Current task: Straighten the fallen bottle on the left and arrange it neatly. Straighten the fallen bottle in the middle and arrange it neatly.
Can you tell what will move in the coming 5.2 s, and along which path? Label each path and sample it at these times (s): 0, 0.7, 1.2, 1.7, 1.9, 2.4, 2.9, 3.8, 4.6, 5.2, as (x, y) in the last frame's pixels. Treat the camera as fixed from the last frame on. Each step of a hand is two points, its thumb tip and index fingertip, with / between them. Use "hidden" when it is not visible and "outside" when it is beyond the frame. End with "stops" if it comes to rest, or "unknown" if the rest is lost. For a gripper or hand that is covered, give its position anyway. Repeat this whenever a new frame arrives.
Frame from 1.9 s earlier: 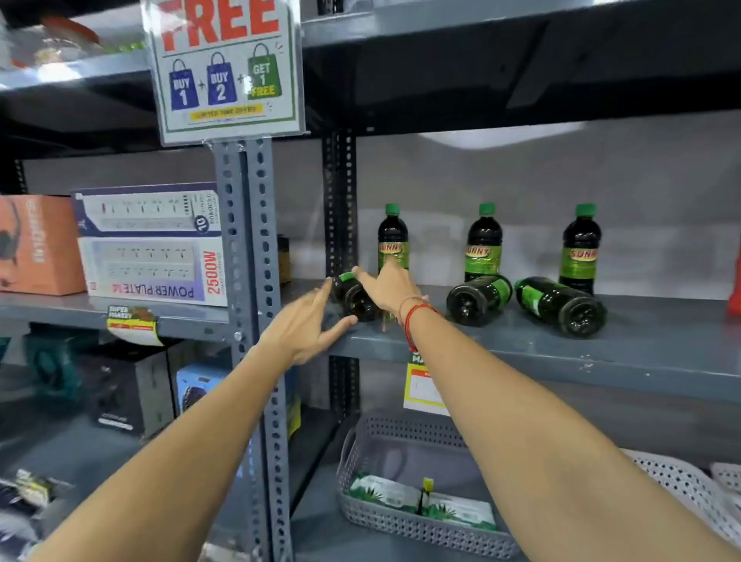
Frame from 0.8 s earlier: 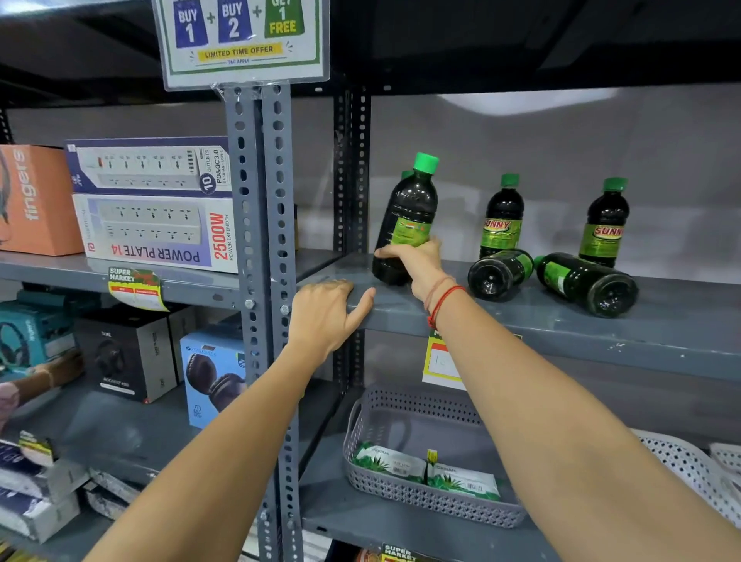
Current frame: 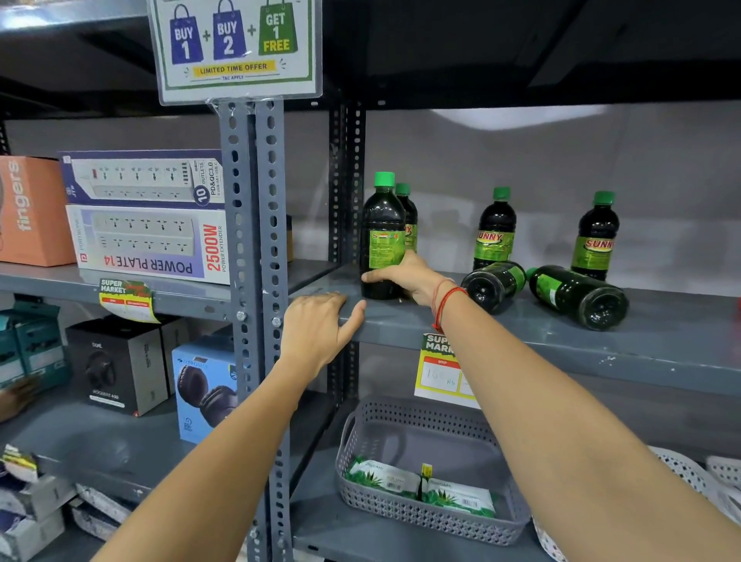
dark Sunny bottle with green cap: (383, 238) (380, 238) (372, 239) (378, 239) (379, 239) (376, 239) (361, 244) stops
dark Sunny bottle with green cap: (494, 285) (494, 285) (494, 285) (494, 285) (494, 285) (494, 285) (494, 285) (494, 285) (494, 286) (497, 248)
left hand: (359, 298)/(337, 311) (359, 299)/(337, 312) (358, 299)/(338, 314) (358, 298)/(337, 315) (358, 299)/(339, 315) (362, 318)/(336, 315) (369, 316)/(325, 321) (410, 314)/(384, 272) (448, 308)/(436, 313) (449, 309)/(441, 314)
right hand: (353, 280)/(372, 261) (372, 281)/(377, 268) (361, 284)/(365, 264) (348, 273)/(370, 262) (344, 272)/(376, 258) (353, 276)/(369, 263) (340, 288)/(355, 272) (428, 233)/(439, 235) (485, 265)/(490, 275) (473, 271)/(495, 256)

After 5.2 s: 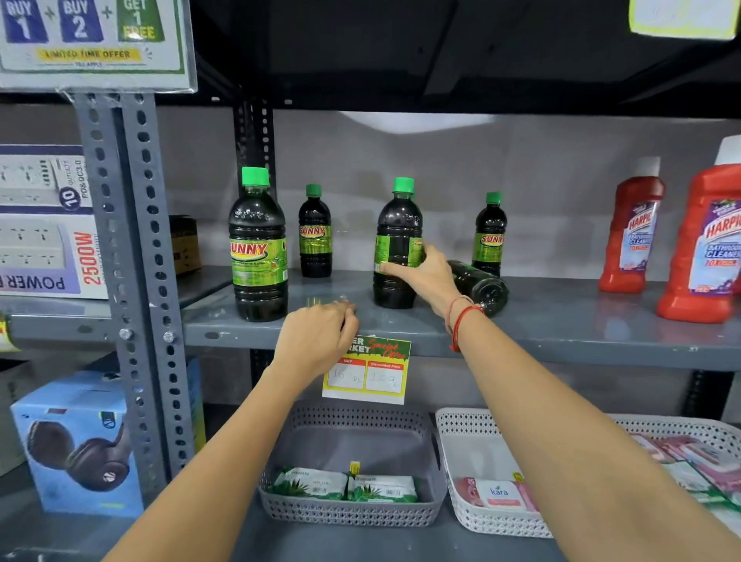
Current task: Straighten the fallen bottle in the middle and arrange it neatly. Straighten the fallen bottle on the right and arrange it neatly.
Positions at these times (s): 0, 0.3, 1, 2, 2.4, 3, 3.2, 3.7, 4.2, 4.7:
dark Sunny bottle with green cap: (398, 247) (397, 247) (400, 246) (404, 248) (411, 253) stops
dark Sunny bottle with green cap: (477, 287) (477, 287) (477, 287) (477, 287) (477, 287) (477, 287) (477, 287) (470, 287) (481, 281) (509, 253)
left hand: (350, 308)/(348, 313) (350, 307)/(349, 314) (351, 307)/(353, 309) (351, 308)/(352, 309) (352, 309)/(350, 313) (429, 313)/(425, 296) (470, 330)/(466, 319) (491, 320)/(477, 339) stops
right hand: (377, 269)/(398, 254) (375, 283)/(398, 265) (371, 278)/(394, 264) (379, 288)/(400, 270) (382, 298)/(399, 274) (429, 306)/(441, 271) (508, 297)/(503, 279) (454, 249)/(472, 285) (472, 263)/(472, 277) (502, 276)/(520, 254)

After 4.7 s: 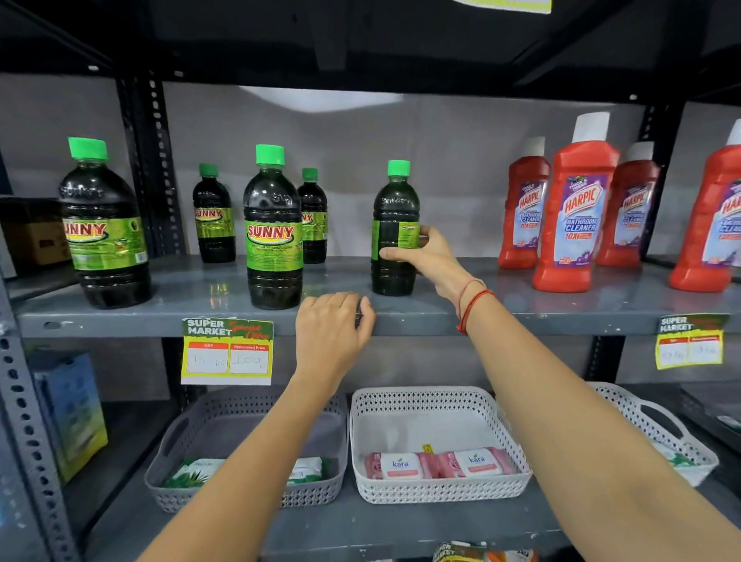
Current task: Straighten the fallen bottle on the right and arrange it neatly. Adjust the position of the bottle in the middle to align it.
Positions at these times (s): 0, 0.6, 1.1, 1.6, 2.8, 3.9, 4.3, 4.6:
dark Sunny bottle with green cap: (395, 232) (406, 232) (403, 232) (404, 232) (429, 237) stops
left hand: (357, 296)/(353, 319) (358, 297)/(352, 324) (358, 298)/(352, 320) (358, 299)/(354, 319) (418, 305)/(404, 274) (412, 298)/(400, 276) (251, 256)/(235, 233) (269, 295)/(265, 254)
right hand: (381, 255)/(406, 233) (373, 267)/(404, 253) (380, 275)/(396, 256) (374, 271)/(399, 250) (415, 264)/(417, 258) (442, 246)/(447, 249) (316, 255)/(333, 244) (267, 263)/(287, 249)

